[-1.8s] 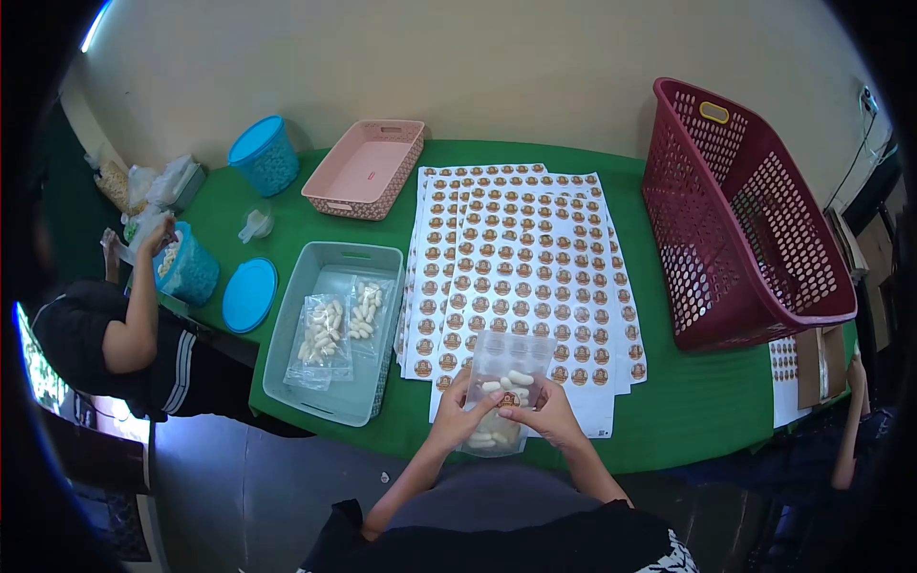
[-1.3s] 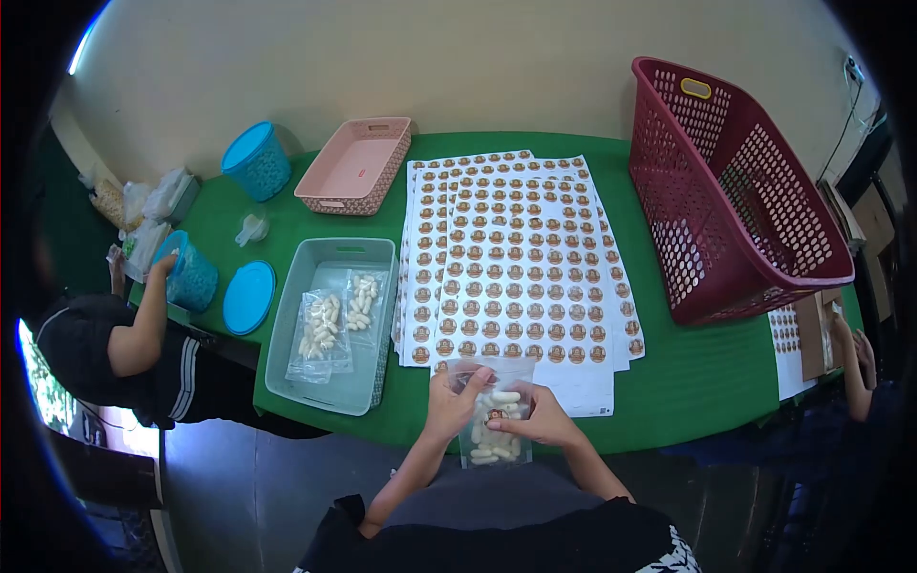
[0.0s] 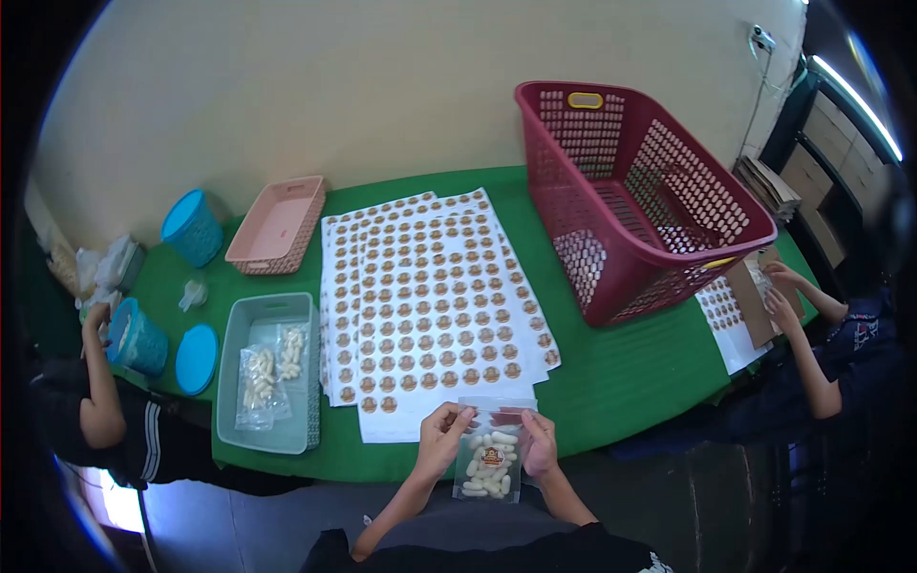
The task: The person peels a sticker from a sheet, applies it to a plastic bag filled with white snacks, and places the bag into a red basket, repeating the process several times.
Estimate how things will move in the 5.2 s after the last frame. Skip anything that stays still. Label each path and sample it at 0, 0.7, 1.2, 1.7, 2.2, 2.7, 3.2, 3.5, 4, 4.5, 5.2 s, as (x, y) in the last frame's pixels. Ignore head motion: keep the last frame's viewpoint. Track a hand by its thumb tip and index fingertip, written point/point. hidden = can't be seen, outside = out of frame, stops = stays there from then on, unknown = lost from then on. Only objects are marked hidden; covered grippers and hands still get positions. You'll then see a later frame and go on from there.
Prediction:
clear plastic bag of white snacks: (490, 451) (567, 410) (571, 405) (561, 357) (551, 378) (550, 377) (785, 239) (679, 212) hidden hidden hidden
left hand: (469, 412)/(474, 413) (552, 396)/(556, 387) (561, 400)/(565, 392) (572, 407)/(544, 360) (560, 385)/(550, 368) (552, 382)/(547, 373) (507, 396)/(480, 370) (481, 423)/(452, 404) (476, 441)/(444, 420) (418, 459)/(391, 440) (410, 457)/(393, 439)
right hand: (522, 413)/(503, 413) (589, 385)/(593, 361) (580, 385)/(574, 389) (578, 350)/(565, 346) (560, 376)/(562, 361) (564, 383)/(564, 365) (773, 250)/(796, 255) (696, 213)/(722, 202) (437, 422)/(423, 401) (403, 421)/(396, 395) (412, 427)/(398, 411)

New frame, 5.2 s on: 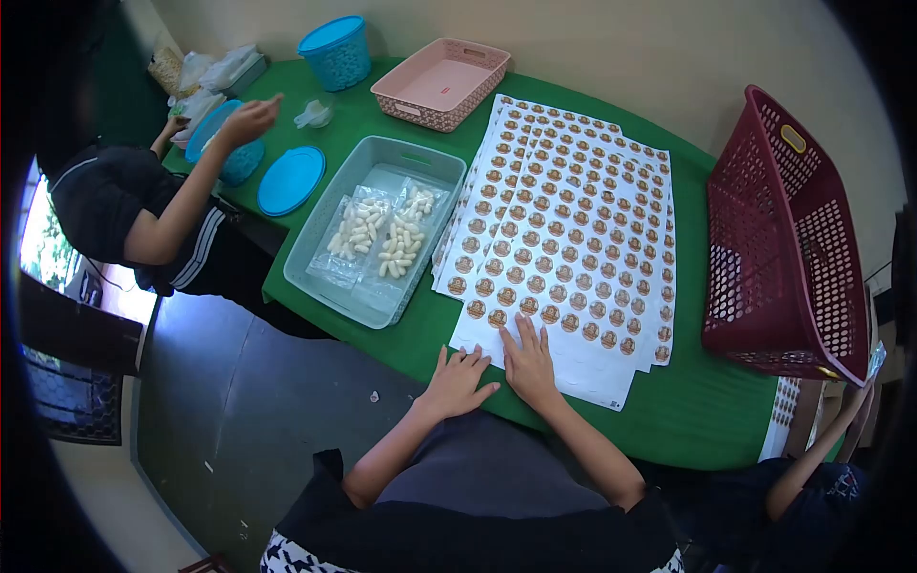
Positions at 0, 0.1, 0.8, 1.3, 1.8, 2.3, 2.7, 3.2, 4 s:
clear plastic bag of white snacks: (400, 251) (400, 251) (400, 251) (400, 251) (400, 251) (400, 251) (400, 251) (399, 251) (669, 328)
round brown logo sticker: (497, 318) (497, 318) (497, 318) (497, 318) (497, 318) (497, 318) (530, 338) (576, 365) (720, 359)
left hand: (495, 386)/(485, 357) (495, 387)/(485, 356) (496, 384)/(487, 356) (497, 383)/(487, 356) (497, 382)/(487, 355) (497, 380)/(487, 354) (414, 287)/(407, 260) (395, 236)/(387, 228) (643, 363)/(622, 323)
right hand: (510, 353)/(506, 331) (509, 354)/(505, 331) (510, 352)/(506, 333) (509, 355)/(505, 332) (509, 355)/(505, 332) (510, 352)/(505, 333) (504, 348)/(510, 312) (584, 373)/(596, 363) (721, 373)/(733, 365)

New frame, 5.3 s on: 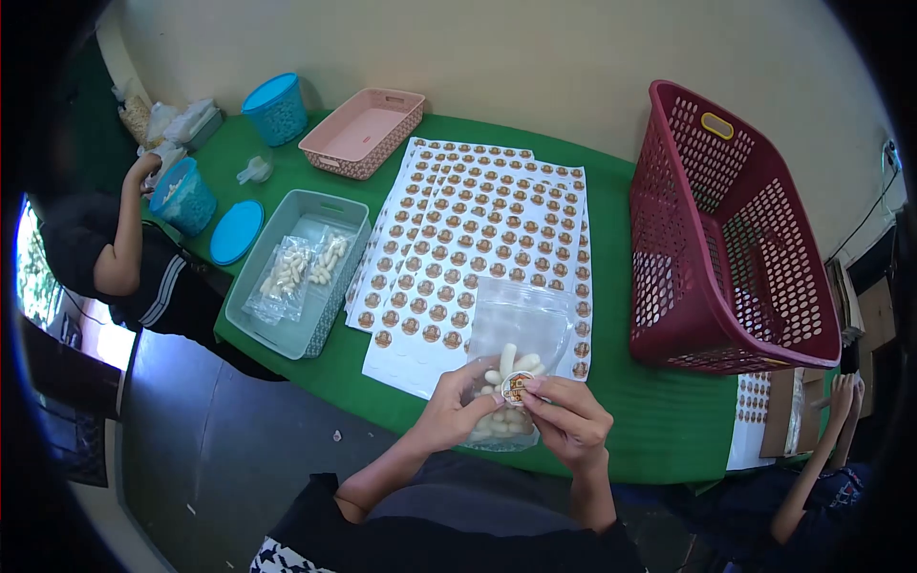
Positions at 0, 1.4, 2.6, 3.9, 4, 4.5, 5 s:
clear plastic bag of white snacks: (513, 367) (537, 369) (516, 362) (498, 395) (501, 396) (500, 398) (511, 378)
round brown logo sticker: (517, 388) (522, 389) (515, 378) (491, 410) (491, 413) (499, 410) (505, 391)
left hand: (502, 395)/(515, 358) (519, 391)/(520, 365) (510, 375)/(512, 370) (500, 352)/(504, 350) (502, 355)/(502, 361) (503, 365)/(512, 365) (498, 355)/(507, 349)
right hand: (529, 408)/(527, 395) (527, 381)/(524, 377) (517, 386)/(517, 371) (493, 414)/(492, 403) (501, 406)/(502, 385) (516, 370)/(515, 359) (533, 368)/(531, 363)

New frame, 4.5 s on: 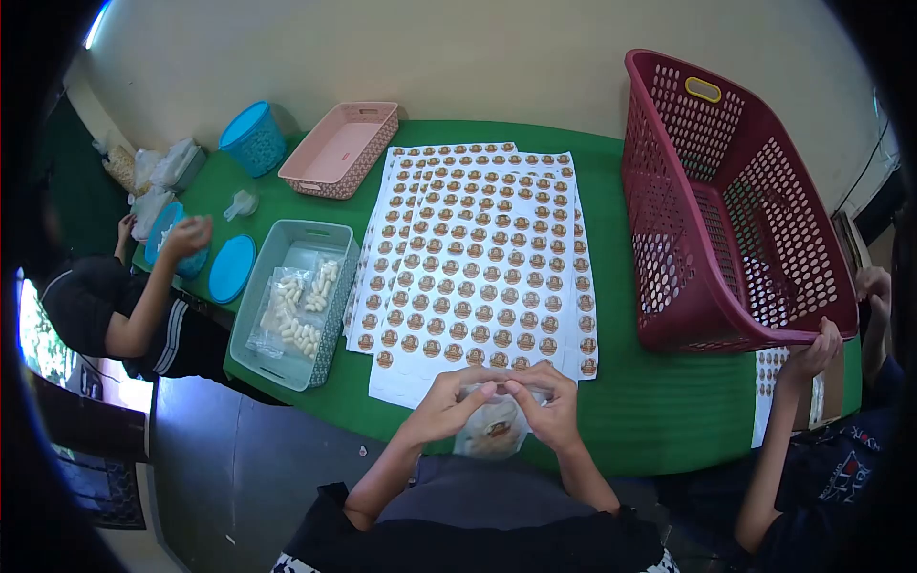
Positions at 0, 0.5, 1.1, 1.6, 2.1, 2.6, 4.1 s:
clear plastic bag of white snacks: (494, 420) (506, 396) (516, 371) (516, 407) (523, 395) (511, 374) hidden
round brown logo sticker: (499, 428) (504, 407) (516, 391) (516, 390) (517, 389) (518, 387) hidden
left hand: (496, 385)/(507, 381) (492, 372)/(502, 363) (494, 365)/(481, 339) (510, 391)/(516, 384) (495, 368)/(502, 347) (511, 387)/(508, 354) (392, 357)/(373, 355)
right hand: (512, 386)/(510, 375) (530, 382)/(527, 376) (541, 375)/(537, 368) (535, 381)/(535, 368) (556, 359)/(548, 358) (536, 376)/(548, 348) (476, 402)/(476, 378)

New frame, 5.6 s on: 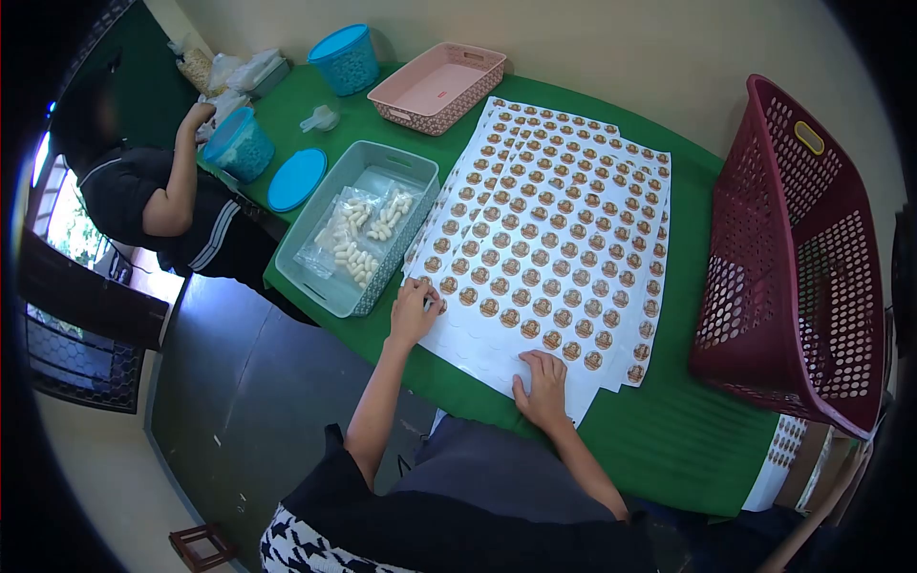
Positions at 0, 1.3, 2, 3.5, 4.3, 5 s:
clear plastic bag of white snacks: (352, 261) (352, 261) (364, 233) (573, 354) (588, 362) (581, 358)
round brown logo sticker: (430, 299) (551, 355) (549, 349) (569, 371) (577, 375) (569, 377)
left hand: (439, 306)/(433, 298) (327, 251)/(326, 248) (359, 248)/(356, 251) (573, 384)/(559, 336) (577, 396)/(576, 345) (571, 385)/(576, 340)
right hand: (520, 379)/(526, 358) (554, 367)/(552, 360) (552, 369)/(554, 358) (604, 379)/(580, 369) (576, 407)/(572, 372) (582, 392)/(572, 358)

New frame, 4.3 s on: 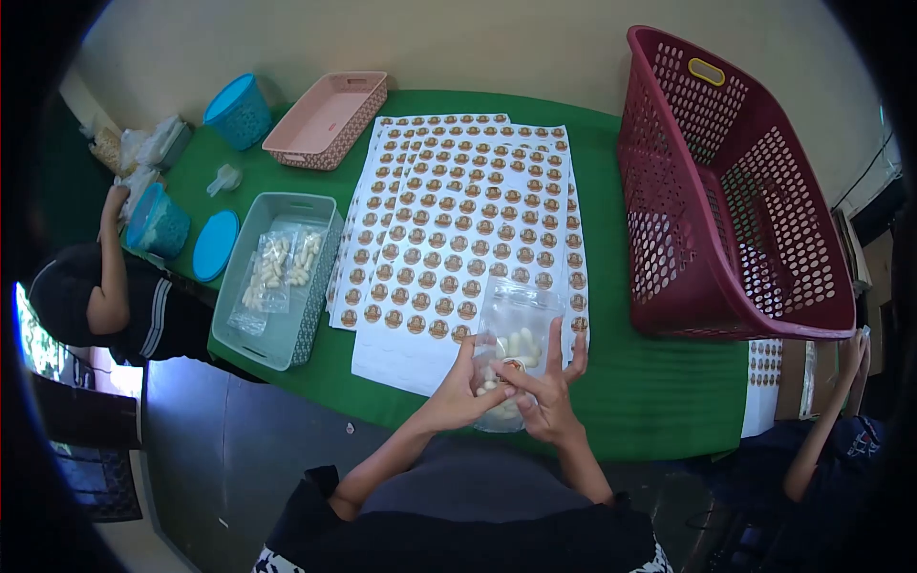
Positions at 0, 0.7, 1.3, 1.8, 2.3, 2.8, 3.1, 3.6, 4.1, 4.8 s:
clear plastic bag of white snacks: (513, 354) (505, 352) (487, 336) (485, 338) (477, 335) (473, 334) (471, 332) (474, 328) (512, 356) (483, 385)
round brown logo sticker: (509, 368) (501, 372) (489, 350) (487, 351) (480, 349) (480, 348) (480, 343) (483, 343) (500, 373) (478, 408)
left hand: (512, 389)/(497, 340) (503, 381)/(498, 335) (468, 336)/(480, 321) (478, 343)/(483, 323) (476, 340)/(474, 320) (476, 339)/(472, 321) (473, 338)/(470, 318) (483, 354)/(473, 318) (495, 379)/(493, 337) (489, 361)/(494, 362)
right hand: (511, 401)/(501, 367) (513, 385)/(498, 354) (502, 391)/(484, 362) (499, 383)/(491, 351) (490, 378)/(485, 346) (487, 379)/(484, 342) (480, 385)/(489, 341) (495, 384)/(494, 342) (501, 376)/(500, 360) (509, 372)/(504, 342)

